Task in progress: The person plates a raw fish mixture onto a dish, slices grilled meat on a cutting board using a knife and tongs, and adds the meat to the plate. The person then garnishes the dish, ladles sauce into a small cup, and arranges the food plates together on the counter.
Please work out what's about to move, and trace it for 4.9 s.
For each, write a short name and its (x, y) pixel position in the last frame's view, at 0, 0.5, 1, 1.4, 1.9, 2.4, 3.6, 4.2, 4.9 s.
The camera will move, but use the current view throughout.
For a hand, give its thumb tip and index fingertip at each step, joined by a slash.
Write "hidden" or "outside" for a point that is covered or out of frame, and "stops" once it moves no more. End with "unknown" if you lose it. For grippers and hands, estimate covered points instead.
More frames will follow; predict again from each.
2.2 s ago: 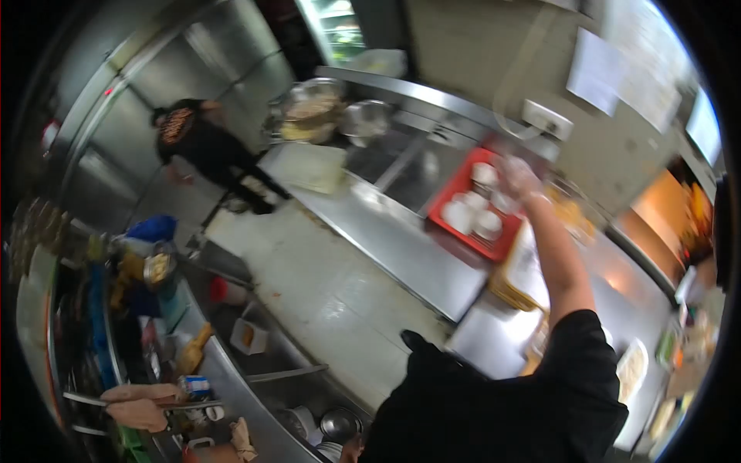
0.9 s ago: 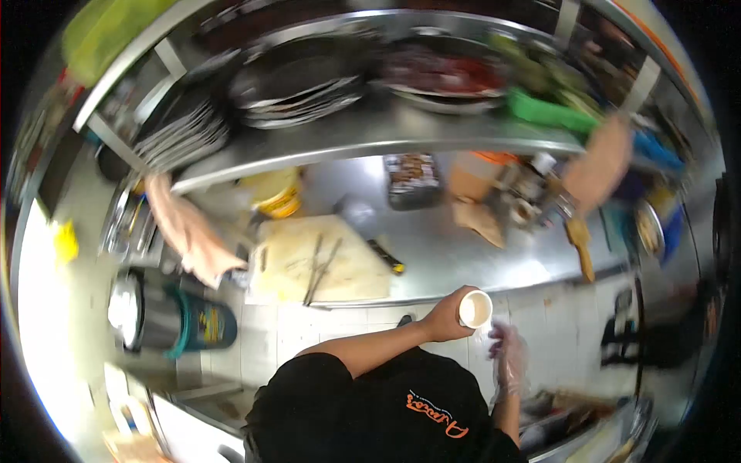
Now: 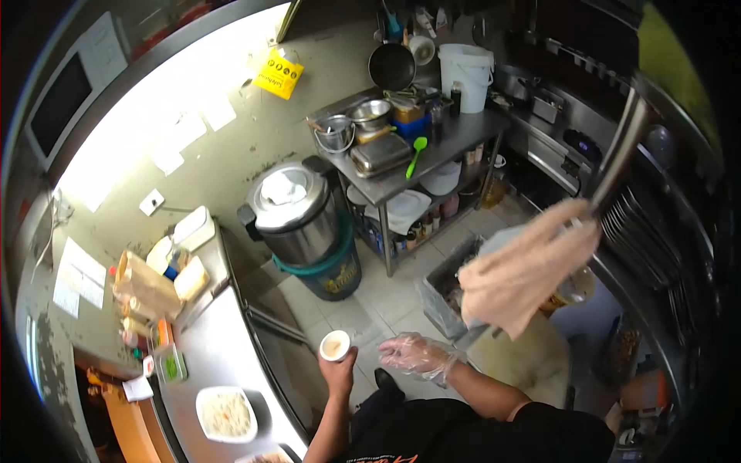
small white sauce cup: (335, 346) (292, 264) (342, 169) (350, 153) (360, 154) (375, 146) (390, 131) (406, 127) (395, 126)
steel tray of okra and beans: hidden (413, 96) (413, 96) (413, 96) (413, 96) (413, 96) (412, 94) (439, 101) (461, 125)
left hand: (356, 350)/(337, 341) (307, 264)/(281, 256) (350, 170)/(341, 168) (352, 152)/(351, 154) (365, 152)/(359, 157) (380, 143)/(373, 150) (400, 133)/(388, 129) (413, 131)/(404, 124) (402, 131)/(392, 121)
right hand: (388, 357)/(381, 348) (420, 159)/(431, 157) (405, 153)/(406, 151) (428, 126)/(449, 122) (455, 115)/(466, 115) (445, 139)/(443, 139) (422, 91)/(421, 95) (458, 102)/(457, 103) (476, 122)/(473, 128)

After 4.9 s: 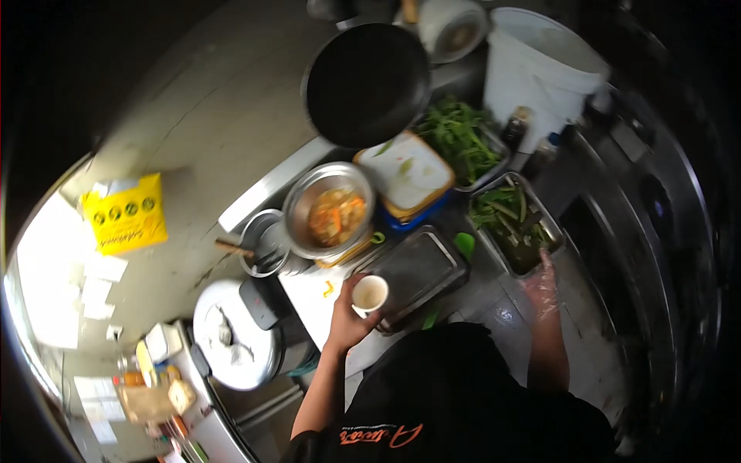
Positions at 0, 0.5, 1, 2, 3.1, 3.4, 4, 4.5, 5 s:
small white sauce cup: (369, 294) (319, 316) (316, 318) (334, 311) (371, 298) (359, 311) (376, 299) (365, 304) (339, 317)
white lid with yellow rim: (403, 171) (396, 172) (389, 156) (413, 167) (413, 167) (413, 167) (413, 167) (407, 169) (423, 141)
white lid with blue rim: hidden hidden hidden hidden (462, 139) (455, 133) (454, 127) (437, 124) (437, 124)
left hand: (381, 311)/(365, 276) (338, 325)/(306, 304) (334, 325)/(304, 305) (352, 321)/(325, 296) (390, 311)/(362, 280) (381, 319)/(347, 295) (400, 310)/(365, 282) (384, 315)/(354, 287) (358, 327)/(328, 301)
right hand: (544, 248)/(534, 243) (414, 209)/(408, 197) (413, 176)/(414, 165) (483, 173)/(485, 184) (492, 172)/(492, 167) (474, 158)/(471, 160) (487, 118)/(487, 121) (438, 199)/(437, 191) (454, 154)/(450, 146)

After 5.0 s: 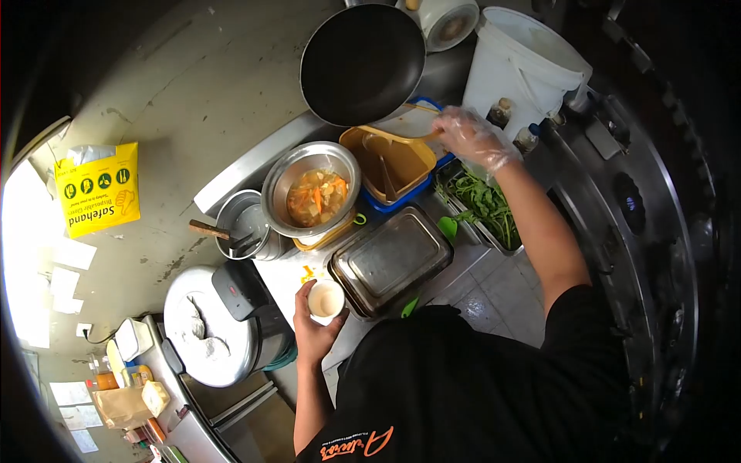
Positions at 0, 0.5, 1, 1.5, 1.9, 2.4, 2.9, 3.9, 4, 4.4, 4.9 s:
small white sauce cup: (325, 300) (333, 277) (315, 288) (309, 287) (313, 277) (323, 265) (352, 194) (380, 152) (379, 152) (357, 160) (303, 234)
white lid with yellow rim: (411, 123) (444, 132) stops
metal ladle: (381, 162) (378, 148) (384, 153) (394, 147) (398, 140) (392, 150) (397, 131) (375, 80) (375, 81) (415, 146) (420, 165)
left hand: (347, 310)/(314, 282) (349, 291)/(320, 258) (342, 299)/(297, 271) (335, 301)/(292, 275) (338, 293)/(297, 267) (347, 282)/(306, 249) (362, 210)/(333, 175) (392, 165)/(356, 136) (391, 165)/(356, 136) (375, 173)/(334, 148) (336, 237)/(280, 217)
right hand: (443, 136)/(440, 127) (388, 184)/(390, 176) (418, 133)/(419, 129) (430, 155)/(426, 147) (434, 159)/(428, 148) (429, 169)/(423, 161) (462, 114)/(453, 129) (464, 163)/(460, 158) (463, 162)/(458, 155) (457, 153)/(450, 157) (466, 159)/(463, 157)

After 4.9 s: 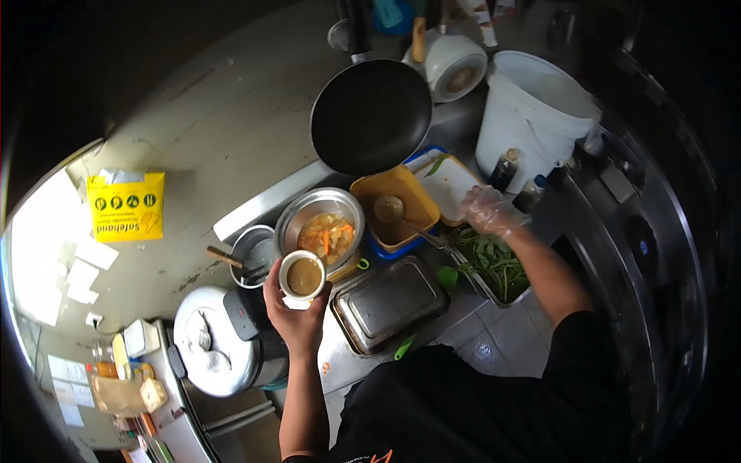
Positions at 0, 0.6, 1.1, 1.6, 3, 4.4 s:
small white sauce cup: (302, 277) (290, 349) (229, 428) outside outside outside
white lid with yellow rim: (449, 185) (418, 191) hidden hidden hidden hidden
left hand: (328, 284)/(282, 261) (310, 351)/(266, 339) (233, 443)/(202, 437) outside outside outside
right hand: (469, 212)/(466, 210) (440, 224)/(433, 213) (234, 452)/(192, 424) outside outside unknown

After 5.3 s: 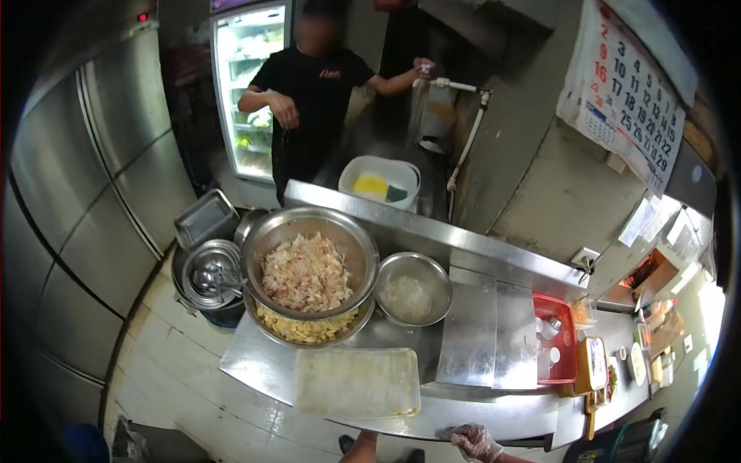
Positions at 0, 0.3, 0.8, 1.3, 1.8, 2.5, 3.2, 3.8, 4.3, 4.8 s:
white oval plate: hidden (381, 448) outside (621, 455) (652, 425) hidden hidden hidden (660, 420) (624, 417)
left hand: (372, 408)/(363, 403) outside/(354, 458) outside (618, 451)/(614, 452) (648, 426)/(648, 423) unknown
right hand: (454, 438)/(446, 435) (458, 449)/(454, 439) outside (641, 448)/(639, 450) unknown

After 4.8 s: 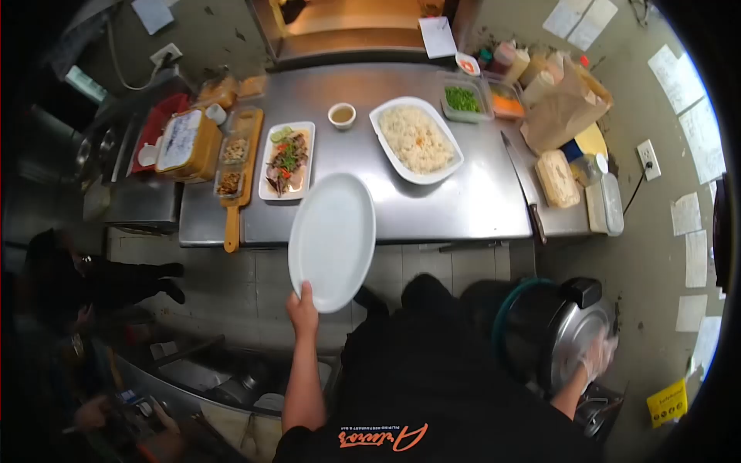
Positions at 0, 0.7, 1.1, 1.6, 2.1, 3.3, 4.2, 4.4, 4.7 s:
small white sauce cup: (342, 116) (334, 109) (355, 128) hidden hidden hidden hidden hidden (470, 317)
white oval plate: (332, 242) (337, 172) (288, 178) hidden hidden hidden hidden hidden (449, 343)
white wiping cloth: (602, 353) hidden hidden (585, 387) (585, 387) (585, 387) (537, 444) outside (454, 458)
white square plate: hidden hidden hidden (479, 444) (475, 437) (485, 453) (564, 458) outside outside
left hand: (308, 281)/(316, 286) (330, 233)/(337, 245) (328, 213)/(342, 226) (430, 380)/(434, 368) (483, 412)/(477, 411) (467, 420)/(467, 417) (544, 430)/(530, 429) outside/(508, 461) outside
right hand: (600, 323)/(604, 331) (340, 117)/(322, 110) (351, 129)/(335, 119) (352, 339)/(340, 342) outside (411, 400)/(409, 385) (547, 433)/(552, 447) outside (457, 457)/outside

